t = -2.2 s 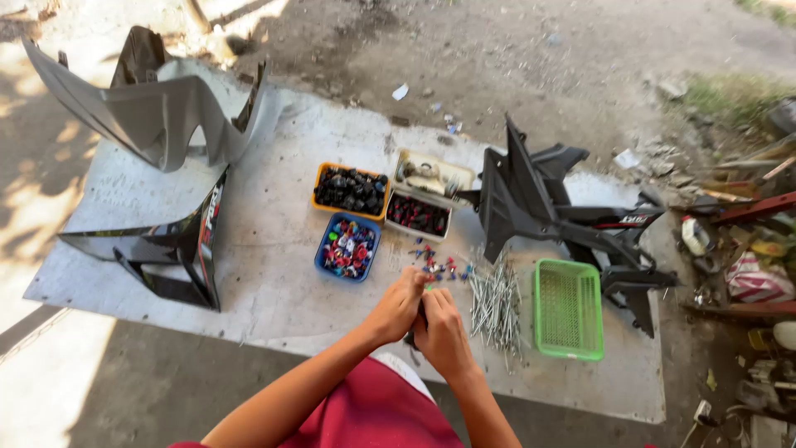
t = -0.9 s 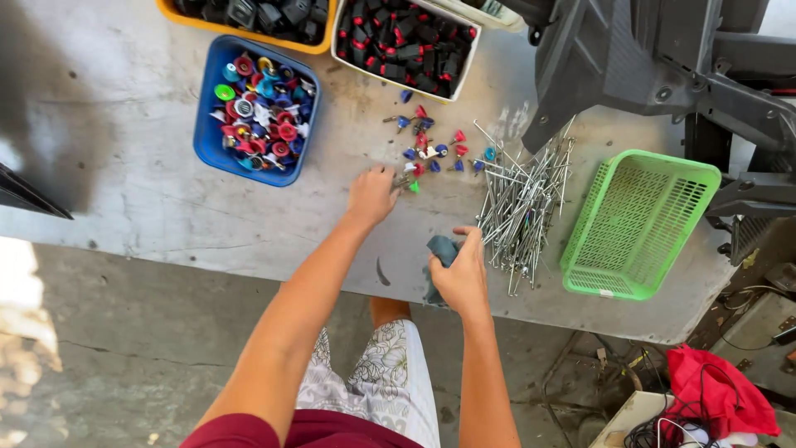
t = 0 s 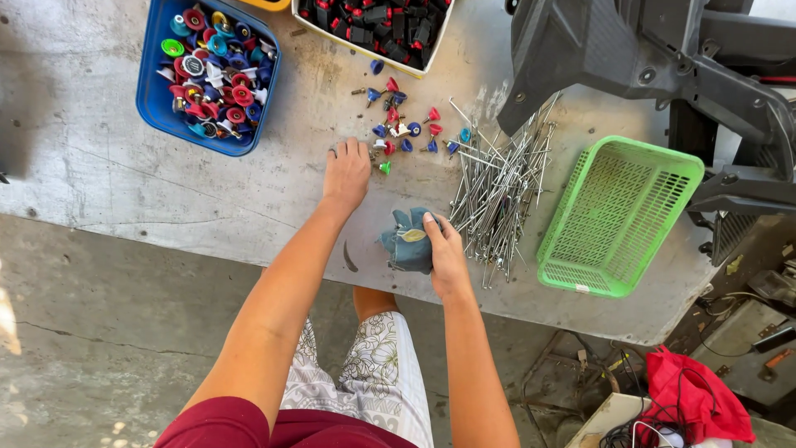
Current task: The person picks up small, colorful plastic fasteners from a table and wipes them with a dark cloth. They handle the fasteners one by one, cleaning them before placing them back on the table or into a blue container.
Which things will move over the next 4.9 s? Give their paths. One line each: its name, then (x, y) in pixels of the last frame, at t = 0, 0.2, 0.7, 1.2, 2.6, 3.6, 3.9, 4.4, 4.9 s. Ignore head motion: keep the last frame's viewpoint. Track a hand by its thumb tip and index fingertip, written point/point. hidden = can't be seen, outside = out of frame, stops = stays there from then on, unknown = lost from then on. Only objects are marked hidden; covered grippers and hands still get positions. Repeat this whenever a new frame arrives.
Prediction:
dark blue-grey cloth: (409, 240) (405, 241) (395, 244) (386, 251) (348, 233) (312, 190) (340, 217) (383, 255) (352, 213)
small silver metal fastener: hidden hidden hidden hidden (304, 213) (302, 169) hidden hidden hidden
left hand: (360, 162)/(357, 155) (363, 159)/(364, 155) (372, 164)/(371, 159) (379, 165)/(376, 166) (294, 205)/(294, 215) (295, 171)/(309, 160) (350, 186)/(354, 192) (390, 215)/(384, 217) (335, 160)/(329, 188)
right hand: (429, 216)/(420, 214) (424, 218)/(416, 216) (415, 221)/(410, 218) (412, 228)/(406, 223) (371, 188)/(363, 213) (333, 180)/(325, 159) (350, 201)/(331, 203) (402, 198)/(394, 226) (387, 175)/(376, 211)

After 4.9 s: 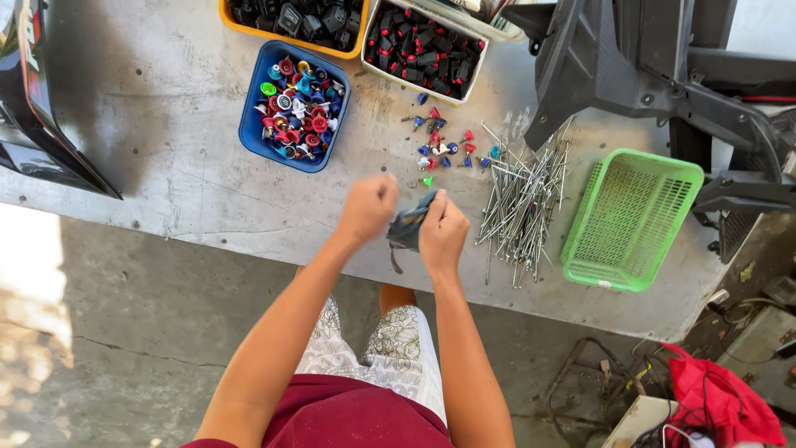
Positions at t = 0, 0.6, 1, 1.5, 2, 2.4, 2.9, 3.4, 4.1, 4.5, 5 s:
dark blue-grey cloth: (409, 224) (450, 241) (434, 254) (445, 226) (429, 252) (408, 246) (385, 226) (373, 239) (441, 240) (450, 244) (431, 227)
green fastener: (428, 182) (428, 182) hidden hidden hidden hidden hidden (314, 190) (291, 132) stops
white fastener: (423, 162) (423, 162) (423, 162) (423, 162) (423, 162) (423, 162) (423, 162) (423, 162) (423, 162) (415, 172) (429, 208)
left hand: (393, 182)/(386, 206) (409, 193)/(406, 187) (422, 209)/(420, 196) (441, 237)/(439, 240) (429, 232)/(430, 251) (386, 230)/(385, 237) (367, 238)/(370, 218) (322, 194)/(316, 182) (405, 189)/(403, 174) (407, 178)/(405, 172) (426, 208)/(427, 205)
right hand: (439, 193)/(428, 223) (453, 241)/(476, 245) (443, 265)/(448, 252) (454, 236)/(449, 232) (430, 259)/(433, 253) (412, 253)/(413, 249) (367, 245)/(382, 222) (382, 230)/(387, 228) (448, 238)/(448, 250) (472, 236)/(459, 226) (438, 223)/(439, 225)

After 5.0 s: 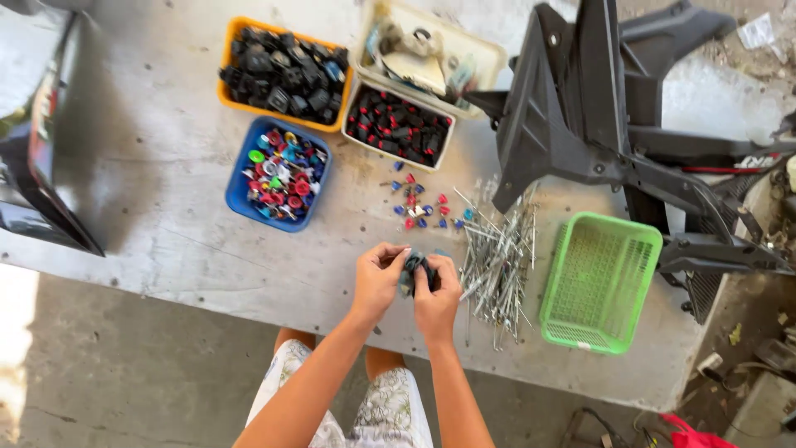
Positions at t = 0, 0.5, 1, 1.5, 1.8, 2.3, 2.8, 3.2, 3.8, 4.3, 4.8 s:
dark blue-grey cloth: (414, 273) (370, 265) (365, 259) (333, 292) (389, 303) (426, 284) (427, 272) (426, 267) (394, 262) (352, 287) (356, 250)
white fastener: (407, 251) (374, 245) (344, 240) (318, 235) (268, 200) (270, 180) stops
red fastener: (409, 223) (409, 223) (409, 223) (409, 223) (409, 223) (409, 223) (403, 227) (415, 251) (365, 249) (314, 247) (313, 237)
left hand: (409, 254)/(411, 251) (365, 248)/(371, 243) (354, 252)/(368, 245) (312, 227)/(329, 229) (282, 202)/(266, 193) (414, 240)/(411, 225) (398, 234)/(400, 233) (406, 248)/(420, 244) (389, 246)/(388, 259) (347, 259)/(358, 251) (361, 246)/(358, 241)
right hand: (419, 268)/(421, 271) (376, 255)/(374, 254) (367, 256)/(365, 256) (335, 281)/(331, 277) (407, 282)/(398, 286) (439, 270)/(436, 266) (435, 263)/(434, 256) (437, 261)/(436, 253) (389, 255)/(386, 258) (374, 260)/(367, 252) (350, 251)/(356, 235)

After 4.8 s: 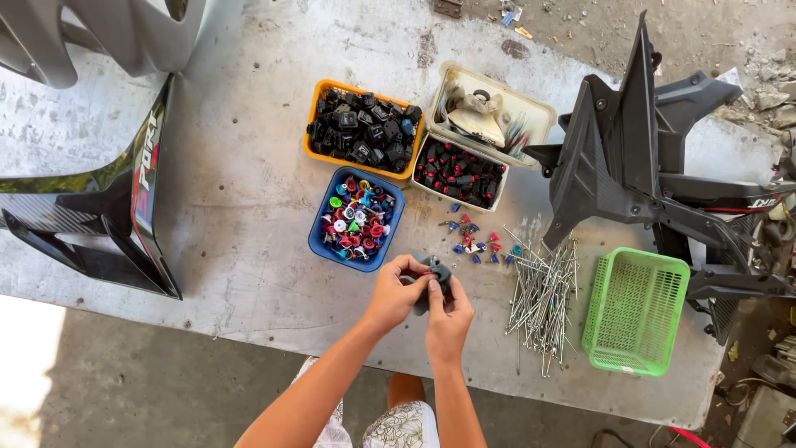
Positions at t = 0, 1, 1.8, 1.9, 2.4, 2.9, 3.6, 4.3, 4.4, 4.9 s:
dark blue-grey cloth: (432, 284) (453, 314) (475, 308) (480, 299) (480, 286) (466, 293) (449, 281) (423, 324) (431, 323) (469, 306)
red fastener: (414, 275) (390, 261) hidden hidden hidden hidden hidden hidden hidden hidden
blue fastener: (459, 249) (459, 249) (459, 249) (459, 249) (463, 264) (467, 279) hidden hidden hidden hidden
left hand: (432, 279)/(429, 275) (383, 256)/(371, 262) (420, 251)/(417, 244) (429, 254)/(428, 245) (456, 252)/(447, 251) (468, 274)/(461, 267) (441, 274)/(447, 254) (371, 239)/(373, 235) (339, 229)/(337, 226) (421, 241)/(420, 232)
right hand: (431, 285)/(433, 270) (464, 289)/(467, 311) (484, 294)/(487, 293) (489, 292)/(493, 284) (487, 282)/(488, 280) (471, 290)/(475, 286) (454, 276)/(452, 278) (436, 287)/(436, 308) (450, 285)/(449, 312) (482, 280)/(480, 302)

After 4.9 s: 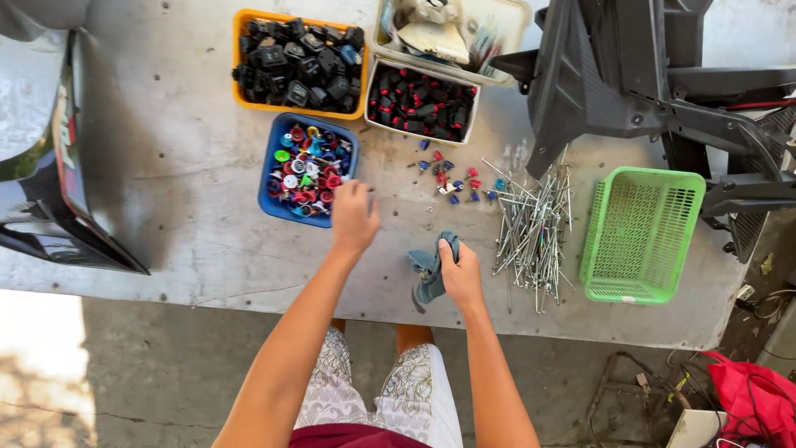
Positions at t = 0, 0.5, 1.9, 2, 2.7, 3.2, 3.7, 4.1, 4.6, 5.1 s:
dark blue-grey cloth: (432, 269) (458, 241) (387, 254) (384, 254) (365, 250) (426, 266) (455, 250) (471, 236) (461, 232) (382, 271)
blue fastener: (423, 165) (423, 165) (380, 238) (376, 235) (332, 208) hidden hidden hidden hidden hidden
red fastener: (438, 156) (438, 156) (438, 156) (438, 156) (438, 156) (438, 156) (438, 156) (455, 157) (431, 182) (401, 213)
left hand: (376, 201)/(373, 192) (423, 174)/(419, 159) (384, 243)/(386, 235) (387, 244)/(383, 240) (343, 206)/(332, 205) (319, 182)/(310, 174) (444, 170)/(436, 159) (451, 163)/(445, 158) (451, 209)/(453, 235) (371, 234)/(379, 241)
right hand: (445, 239)/(444, 264) (475, 226)/(476, 222) (395, 241)/(382, 249) (396, 238)/(380, 243) (379, 221)/(369, 250) (443, 238)/(438, 261) (476, 239)/(471, 234) (491, 223)/(487, 220) (457, 235)/(460, 230) (389, 257)/(383, 241)

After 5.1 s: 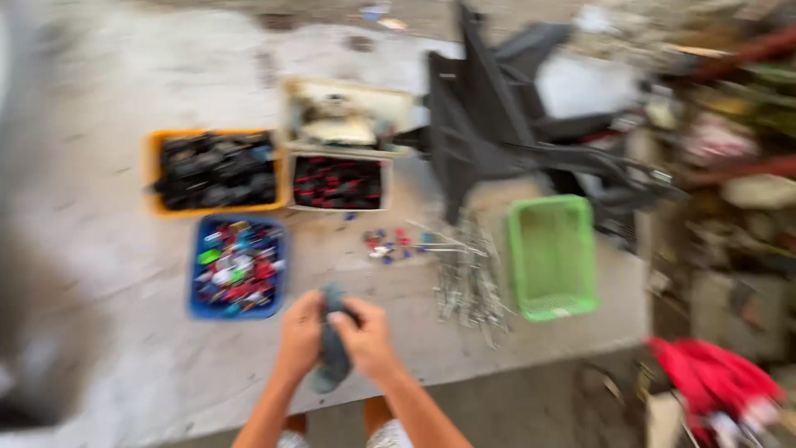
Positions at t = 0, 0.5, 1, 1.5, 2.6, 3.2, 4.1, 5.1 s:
dark blue-grey cloth: (332, 339) (325, 334) (332, 332) (364, 306) (399, 312) (396, 274) (332, 309) (351, 297)
red fastener: (341, 275) (313, 313) hidden hidden hidden hidden hidden hidden
small dark fastener: (371, 233) (371, 233) (371, 233) (371, 233) (371, 233) (381, 265) (324, 280) hidden
left hand: (317, 303)/(326, 310) (311, 290)/(302, 308) (333, 305)/(329, 309) (341, 305)/(345, 304) (345, 231)/(340, 226) (386, 269)/(384, 267) (325, 275)/(327, 284) (303, 221)/(298, 221)
right hand: (336, 320)/(328, 307) (345, 318)/(340, 308) (334, 328)/(345, 333) (347, 316)/(349, 307) (402, 288)/(408, 305) (393, 277)/(395, 268) (328, 272)/(339, 297) (359, 280)/(363, 295)

